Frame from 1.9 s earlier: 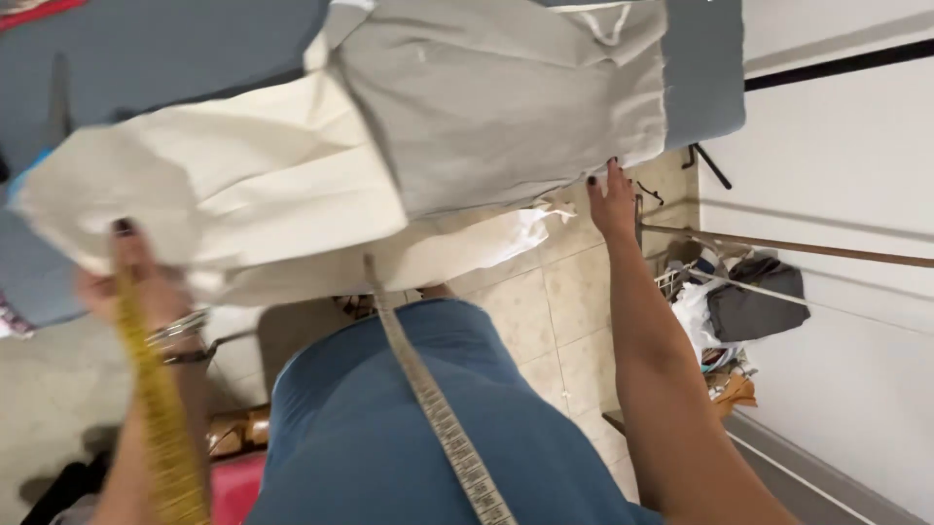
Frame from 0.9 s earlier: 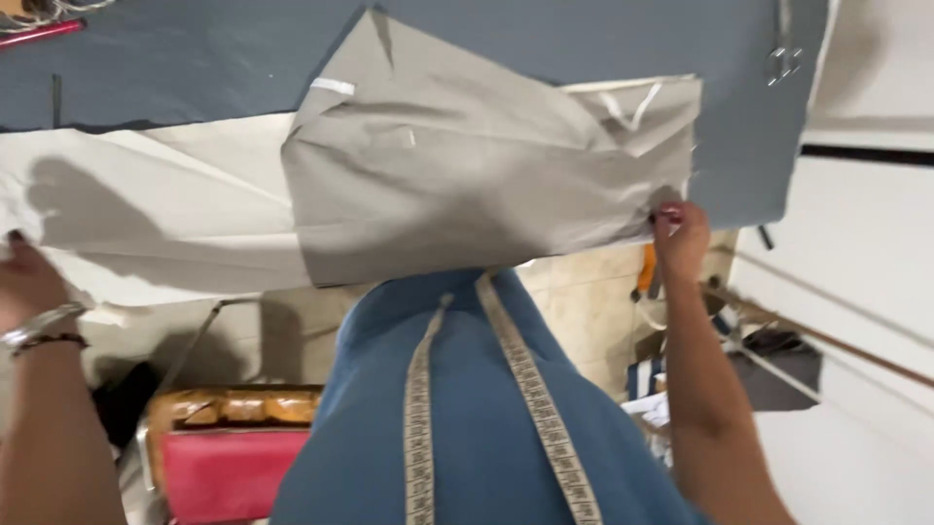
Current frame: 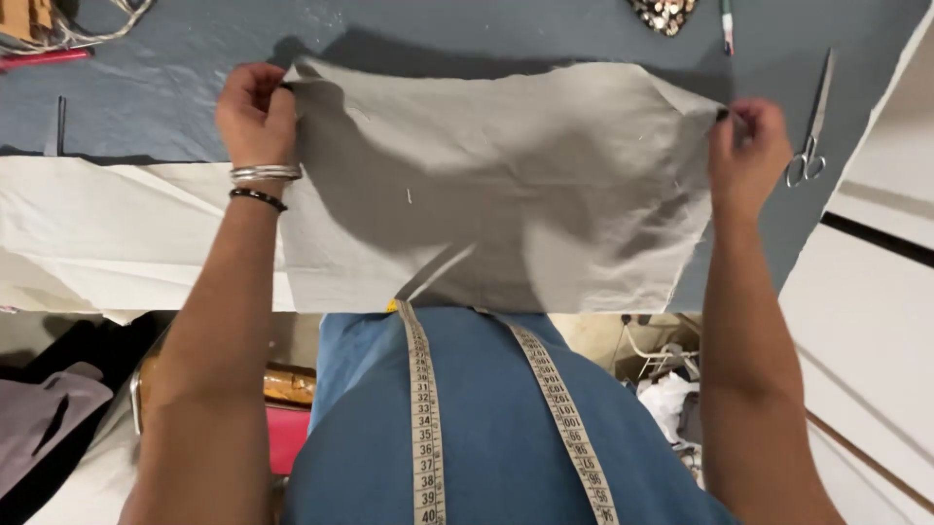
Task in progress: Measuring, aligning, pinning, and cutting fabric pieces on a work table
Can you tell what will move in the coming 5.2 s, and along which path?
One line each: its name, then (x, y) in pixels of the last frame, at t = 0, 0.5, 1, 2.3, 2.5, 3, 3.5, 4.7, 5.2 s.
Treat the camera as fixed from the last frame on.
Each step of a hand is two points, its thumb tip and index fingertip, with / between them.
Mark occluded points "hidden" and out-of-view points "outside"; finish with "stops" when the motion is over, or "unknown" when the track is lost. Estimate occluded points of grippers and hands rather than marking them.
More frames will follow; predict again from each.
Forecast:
cream fabric: (124, 233) (124, 233) (124, 233) (124, 233) (124, 233) (124, 233) (173, 289) (135, 228) (145, 205)
gray fabric piece: (496, 182) (492, 178) (467, 172) (488, 173) (488, 173) (488, 173) (509, 176) (558, 122) (549, 135)
left hand: (285, 97)/(284, 80) (295, 104)/(275, 82) (449, 215)/(452, 178) (433, 245)/(400, 201) (436, 243)/(400, 198) (440, 232)/(405, 187) (326, 187)/(302, 142) (328, 71)/(314, 74) (335, 75)/(299, 70)
right hand: (726, 124)/(732, 117) (703, 131)/(731, 106) (474, 224)/(488, 180) (528, 251)/(552, 205) (588, 246)/(625, 208) (573, 261)/(608, 228) (697, 187)/(746, 172) (754, 92)/(779, 126) (654, 173)/(680, 135)

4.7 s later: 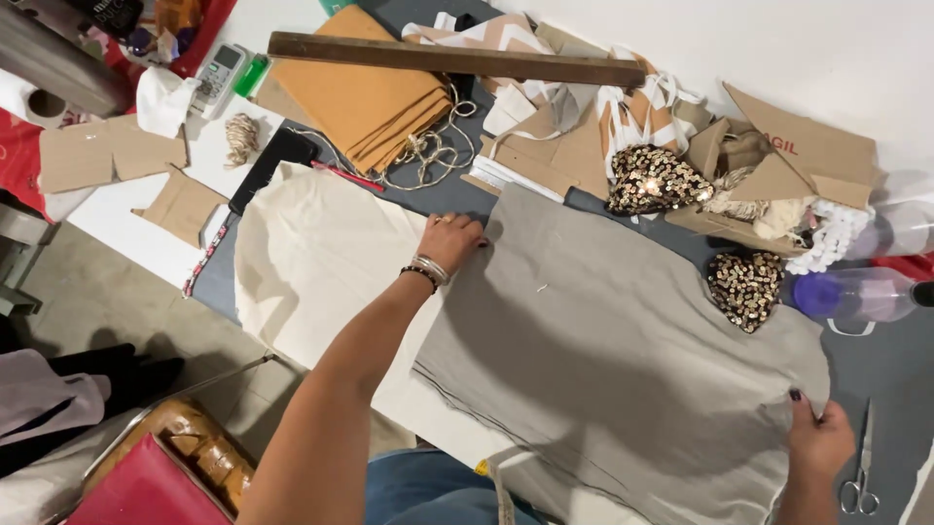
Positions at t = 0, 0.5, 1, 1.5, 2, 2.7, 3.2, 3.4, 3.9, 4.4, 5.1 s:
cream fabric: (328, 262) (332, 257) (387, 297) (339, 265) (346, 269) (346, 268) (333, 266) (327, 271) stops
left hand: (482, 240)/(472, 238) (485, 244)/(465, 232) (390, 232)/(396, 216) (443, 281)/(449, 240) (428, 397)/(435, 347) (284, 347)/(308, 333) (221, 318)/(240, 288) (221, 319)/(239, 290) (232, 352)/(230, 307) (227, 374)/(228, 327) (219, 399)/(226, 359)
right hand: (794, 392)/(818, 430) (701, 417)/(728, 393) (659, 417)/(705, 398) (662, 415)/(705, 396) (656, 413)/(699, 393) (450, 433)/(491, 399) (452, 429)/(492, 396) (452, 429)/(492, 397) (453, 427)/(495, 393) stops

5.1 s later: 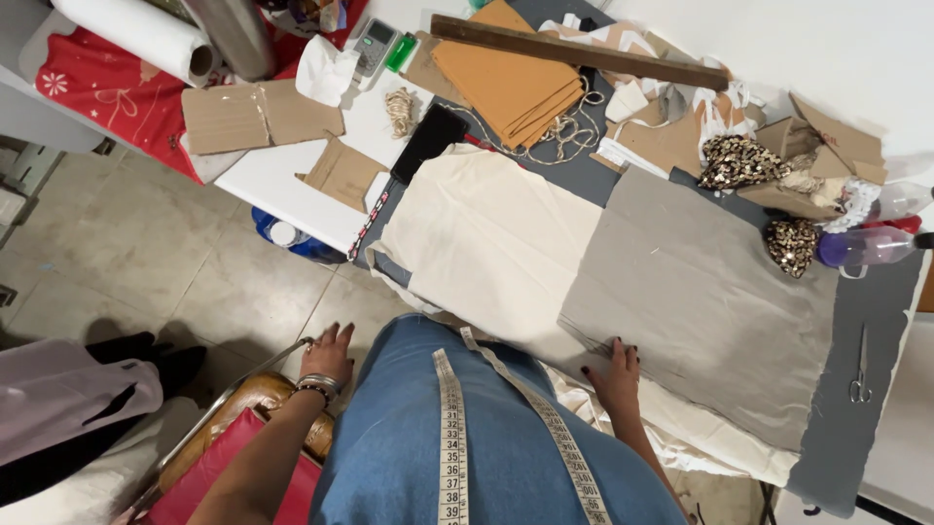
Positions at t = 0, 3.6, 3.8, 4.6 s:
left hand: (352, 362)/(354, 325) (339, 405)/(343, 390) (349, 384)/(363, 373) (357, 396)/(374, 381)

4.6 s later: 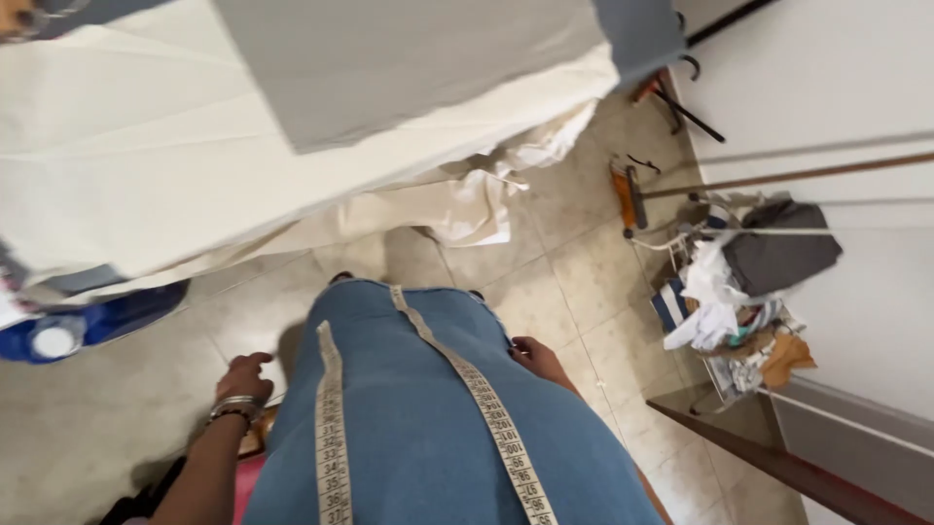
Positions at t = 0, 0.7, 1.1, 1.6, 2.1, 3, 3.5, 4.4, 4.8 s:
left hand: (266, 381)/(271, 356) (419, 334)/(411, 317) (475, 163)/(476, 143) (595, 65)/(593, 40) (610, 87)/(611, 56) (614, 183)/(588, 178) (606, 172)/(578, 159) (609, 198)/(580, 189) (610, 199)/(582, 192)
right hand: (509, 350)/(513, 338) (613, 309)/(613, 305) (651, 153)/(652, 155) outside outside outside outside outside outside

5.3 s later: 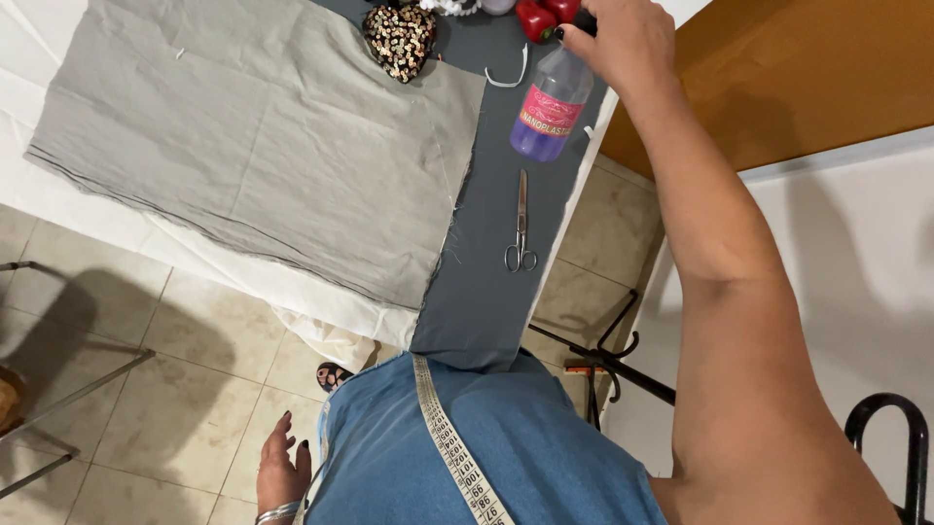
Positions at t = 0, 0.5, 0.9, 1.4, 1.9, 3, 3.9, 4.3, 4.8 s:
gray fabric piece: (263, 134) (263, 134) (263, 134) (263, 134) (263, 134) (263, 134) (403, 183) (392, 185) (387, 185)
silver scissors: (521, 227) (521, 227) (521, 227) (521, 227) (521, 227) (520, 275) (502, 227) stops
clear bottle with purple liquid and pink label: (553, 98) (574, 67) (522, 14) (511, 1) outside stops
left hand: (301, 447)/(287, 413) (302, 450)/(288, 416) (311, 458)/(293, 426) (314, 468)/(296, 435) (303, 431)/(287, 403) (420, 323)/(414, 321) (390, 321)/(392, 321) (364, 306)/(367, 302) (321, 282)/(329, 287)
right hand: (566, 33)/(583, 26) (576, 27)/(589, 8) outside outside (524, 219)/(532, 198) (533, 303)/(534, 306) (404, 319)/(387, 299) (408, 312)/(398, 311) (411, 317)/(391, 315)

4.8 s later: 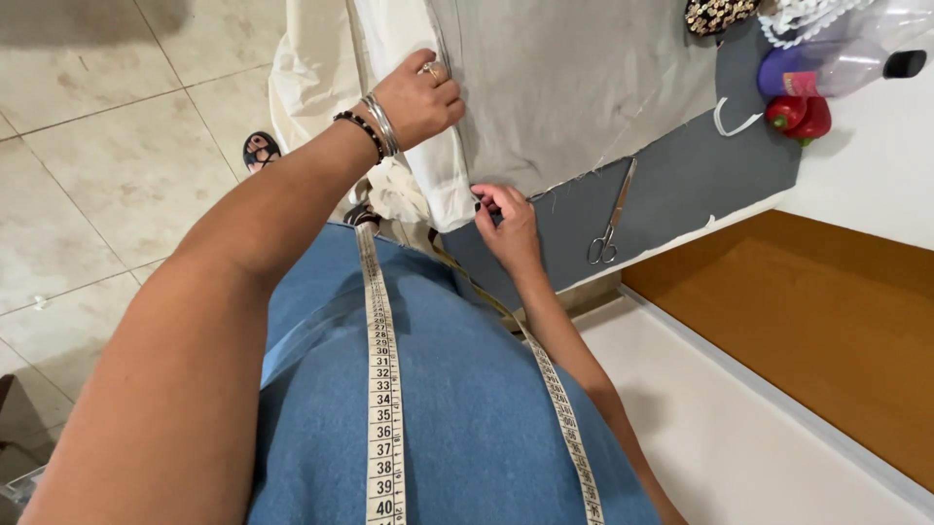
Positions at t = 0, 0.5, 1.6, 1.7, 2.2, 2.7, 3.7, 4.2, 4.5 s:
silver scissors: (611, 222) (611, 222) (611, 222) (611, 222) (611, 222) (611, 222) (601, 240) (508, 276) (492, 265)
left hand: (447, 94)/(447, 106) (470, 119)/(464, 132) (468, 176)/(457, 174) (477, 175)/(463, 170) (477, 181)/(463, 176) (463, 196)/(471, 192) (453, 215)/(469, 202) (457, 211)/(466, 199) (467, 209)/(460, 199)
right hand: (484, 210)/(473, 191) (502, 202)/(492, 180) (467, 203)/(476, 178) (478, 199)/(478, 177) (469, 208)/(476, 181) (473, 234)/(463, 212) (586, 276)/(599, 267) (500, 312)/(503, 311) (485, 300)/(495, 312)

